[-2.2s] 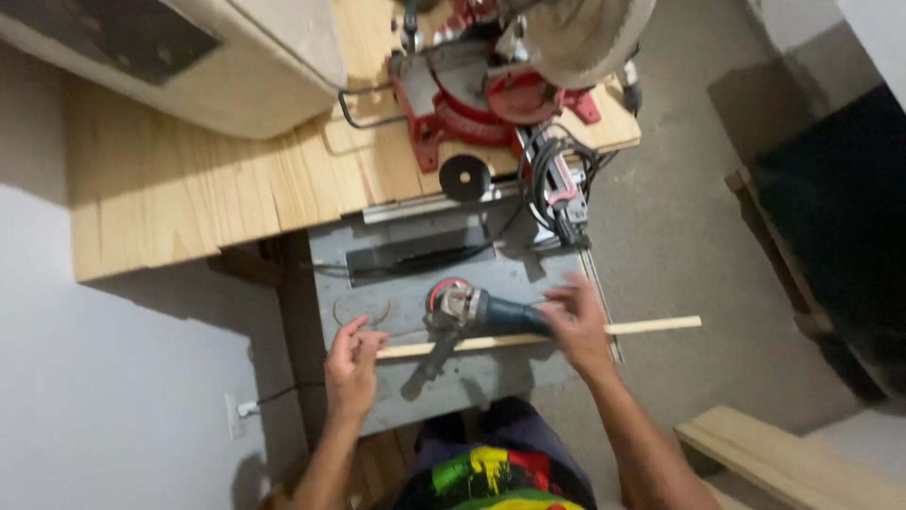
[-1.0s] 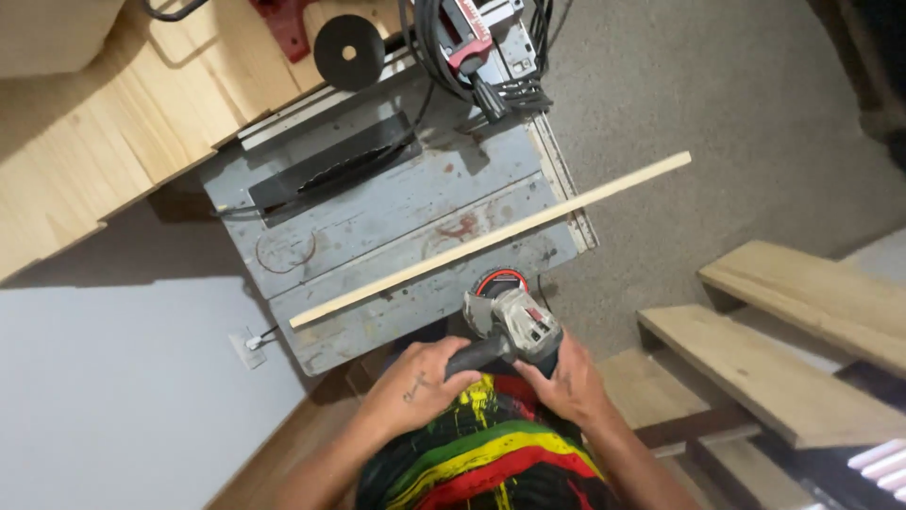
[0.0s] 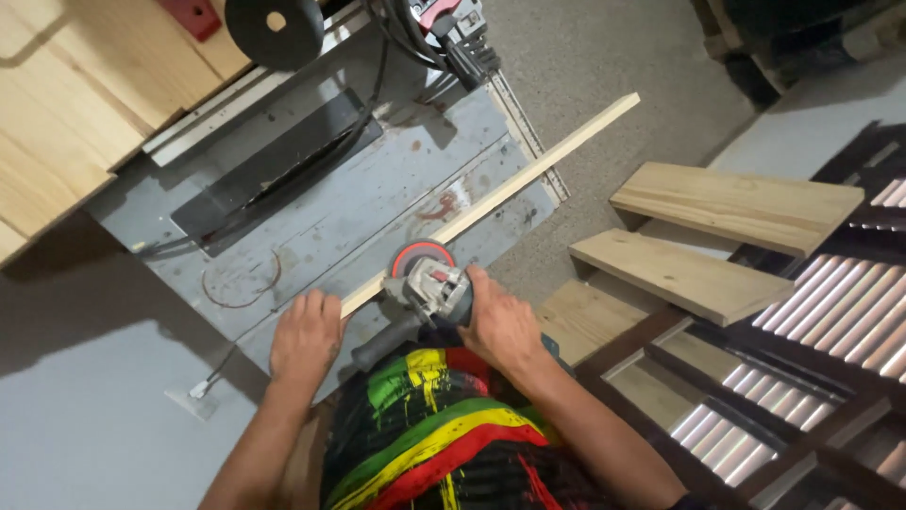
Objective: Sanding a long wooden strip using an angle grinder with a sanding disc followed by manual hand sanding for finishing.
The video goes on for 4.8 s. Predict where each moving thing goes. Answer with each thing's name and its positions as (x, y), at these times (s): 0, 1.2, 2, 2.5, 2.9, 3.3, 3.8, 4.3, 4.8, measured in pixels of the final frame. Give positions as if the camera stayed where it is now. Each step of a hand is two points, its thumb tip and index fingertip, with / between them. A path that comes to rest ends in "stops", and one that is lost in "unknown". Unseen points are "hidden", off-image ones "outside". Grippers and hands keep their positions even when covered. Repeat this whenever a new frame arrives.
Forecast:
angle grinder with red sanding disc: (439, 293) (546, 248) (598, 183) (618, 163) (536, 245) (536, 224) (532, 217) (529, 227) (532, 233)
long thin wooden strip: (474, 215) (467, 230) (483, 218) (481, 218) (457, 240) (457, 238) (457, 238) (460, 235) (464, 235)
left hand: (351, 313)/(328, 315) (407, 305)/(379, 279) (432, 260)/(418, 263) (428, 264)/(418, 263) (401, 294)/(390, 293) (440, 260)/(423, 260) stops
right hand: (461, 329)/(471, 274) (560, 282)/(584, 238) (613, 225)/(637, 182) (633, 199)/(661, 157) (563, 277)/(570, 231) (561, 258)/(571, 216) (562, 244)/(568, 203) (554, 254)/(559, 214) (559, 254)/(565, 220)

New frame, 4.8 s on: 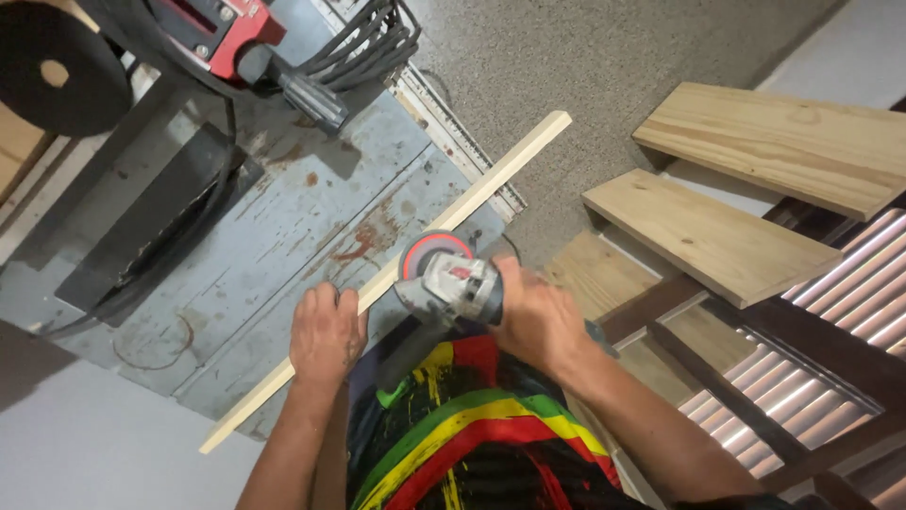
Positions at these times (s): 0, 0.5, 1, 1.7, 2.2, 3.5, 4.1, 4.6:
angle grinder with red sanding disc: (457, 285) (480, 263) (528, 211) (551, 195) (593, 163) (548, 194) (583, 185) (491, 270)
left hand: (362, 303)/(346, 313) (362, 304)/(347, 311) (362, 298)/(346, 311) (365, 301)/(346, 311) (366, 301)/(345, 310) (383, 300)/(337, 307) (379, 301)/(339, 311) (346, 331)/(307, 334)
right hand: (484, 318)/(496, 271) (502, 310)/(513, 247) (548, 261)/(569, 200) (573, 252)/(600, 185) (598, 218)/(641, 161) (548, 237)/(594, 190) (570, 229)/(620, 184) (506, 316)/(531, 261)

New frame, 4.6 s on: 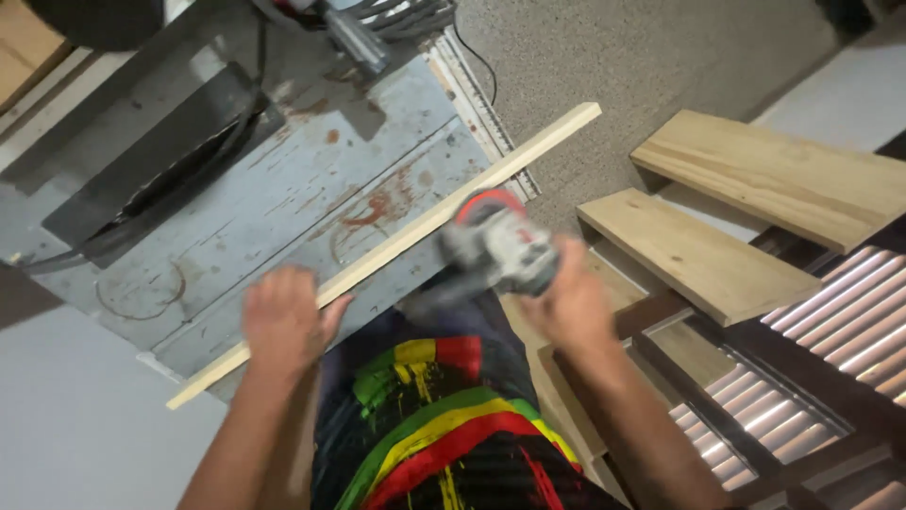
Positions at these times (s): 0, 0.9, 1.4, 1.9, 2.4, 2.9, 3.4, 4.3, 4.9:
angle grinder with red sanding disc: (508, 249) (508, 232) (523, 237) (580, 211) (470, 261) (377, 327) (389, 310) (494, 256) (349, 364)
left hand: (350, 297)/(310, 293) (297, 323)/(277, 330) (302, 321)/(278, 328) (301, 323)/(278, 328) (296, 326)/(281, 325) (302, 325)/(273, 329) (311, 326)/(269, 328) (313, 324)/(271, 329) (286, 341)/(253, 337)
right hand: (517, 297)/(550, 244) (522, 291)/(560, 231) (522, 288)/(564, 236) (571, 263)/(628, 207) (488, 324)/(522, 255) (396, 360)/(412, 316) (400, 343)/(430, 301) (486, 299)/(530, 256) (362, 402)/(387, 356)

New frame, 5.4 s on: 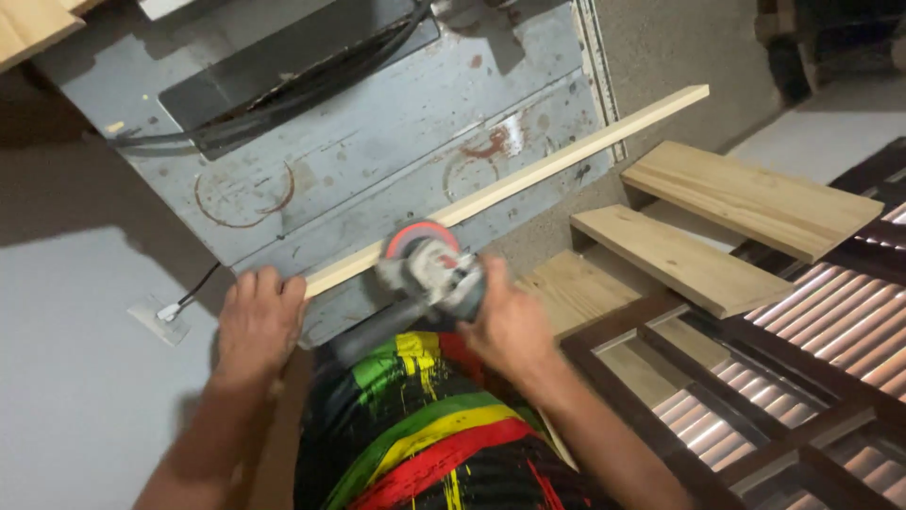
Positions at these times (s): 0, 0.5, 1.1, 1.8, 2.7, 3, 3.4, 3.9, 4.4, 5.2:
angle grinder with red sanding disc: (440, 275) (419, 280) (491, 243) (542, 234) (398, 287) (541, 214) (425, 269) (410, 291) (607, 305) (530, 251)
long thin wooden strip: (474, 205) (474, 206) (467, 218) (472, 209) (482, 199) (477, 200) (485, 189) (483, 194) (484, 206) (508, 198)
left hand: (310, 293)/(290, 297) (303, 293)/(288, 296) (302, 297)/(288, 299) (304, 293)/(287, 297) (320, 291)/(277, 288) (323, 290)/(279, 291) (327, 289)/(277, 285) (322, 292)/(280, 295) (357, 305)/(300, 303) (373, 273)/(381, 250)
right hand: (460, 331)/(482, 271) (439, 335)/(464, 273) (492, 298)/(530, 243) (526, 288)/(574, 245) (416, 324)/(433, 276) (523, 257)/(573, 225) (439, 310)/(464, 265) (436, 341)/(453, 281) (594, 347)/(637, 307) (535, 294)/(562, 253)

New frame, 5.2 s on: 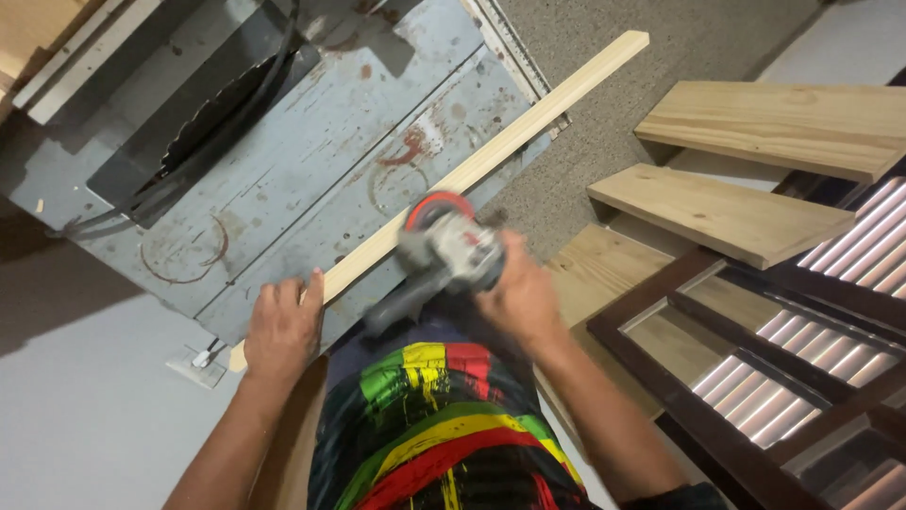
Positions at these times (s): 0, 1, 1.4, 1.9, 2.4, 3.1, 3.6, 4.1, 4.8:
angle grinder with red sanding disc: (460, 248) (433, 278) (501, 217) (552, 183) (458, 258) (479, 239) (597, 139) (633, 108) (627, 118)
long thin wooden strip: (442, 195) (433, 206) (430, 206) (437, 208) (442, 203) (414, 220) (420, 220) stops
left hand: (316, 299)/(317, 275) (319, 303)/(302, 281) (316, 301)/(301, 282) (319, 299)/(307, 285) (320, 298)/(308, 286) (382, 251)/(365, 256) (378, 258)/(370, 263) (378, 253)/(371, 251) (374, 245)/(381, 250)
right hand: (475, 291)/(496, 242) (451, 330)/(472, 273) (504, 274)/(546, 211) (552, 237)/(596, 176) (480, 296)/(489, 237) (505, 280)/(518, 224) (593, 194)/(642, 132) (627, 165)/(680, 101) (636, 168)/(675, 108)

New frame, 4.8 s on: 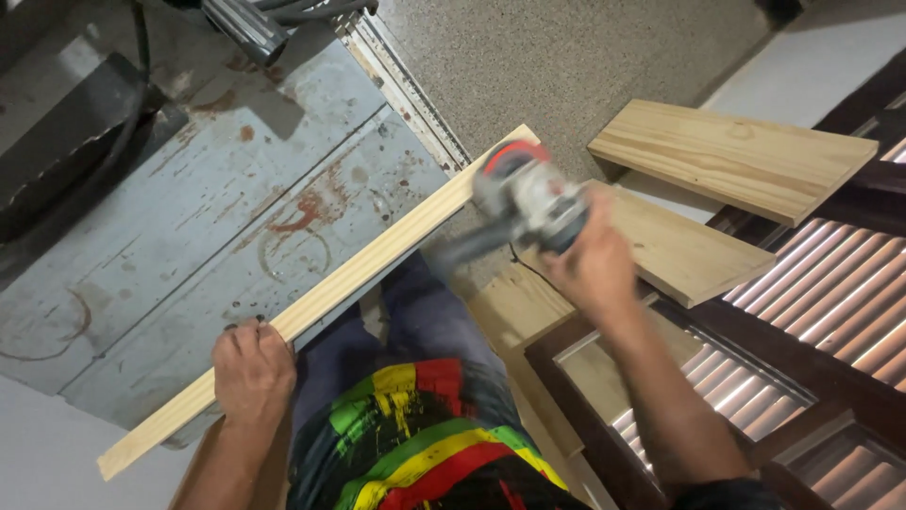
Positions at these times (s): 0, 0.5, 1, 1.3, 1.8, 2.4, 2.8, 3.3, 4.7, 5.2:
angle grinder with red sanding disc: (538, 200) (562, 193) (529, 237) (564, 198) (526, 224) (476, 253) (620, 171) (603, 281) (497, 307) (375, 319)
long thin wooden strip: (319, 300) (321, 301) (327, 297) (331, 294) (330, 292) (334, 283) (337, 282) (336, 296) (313, 302) (293, 318)
left hand: (259, 329)/(268, 333) (260, 326)/(273, 341) (273, 326)/(277, 339) (278, 323)/(278, 335) (270, 321)/(279, 340) (265, 323)/(271, 343) (284, 329)/(266, 334) (383, 262)/(398, 252) (244, 379)/(230, 380) (241, 366)/(221, 374)
right hand: (545, 253)/(585, 195) (556, 242)/(595, 192) (529, 279)/(570, 224) (561, 245)/(602, 198) (520, 261)/(563, 216) (482, 282)/(514, 242) (593, 213)/(652, 177) (571, 300)/(631, 275) (481, 352)/(534, 297) (386, 374)/(417, 309)

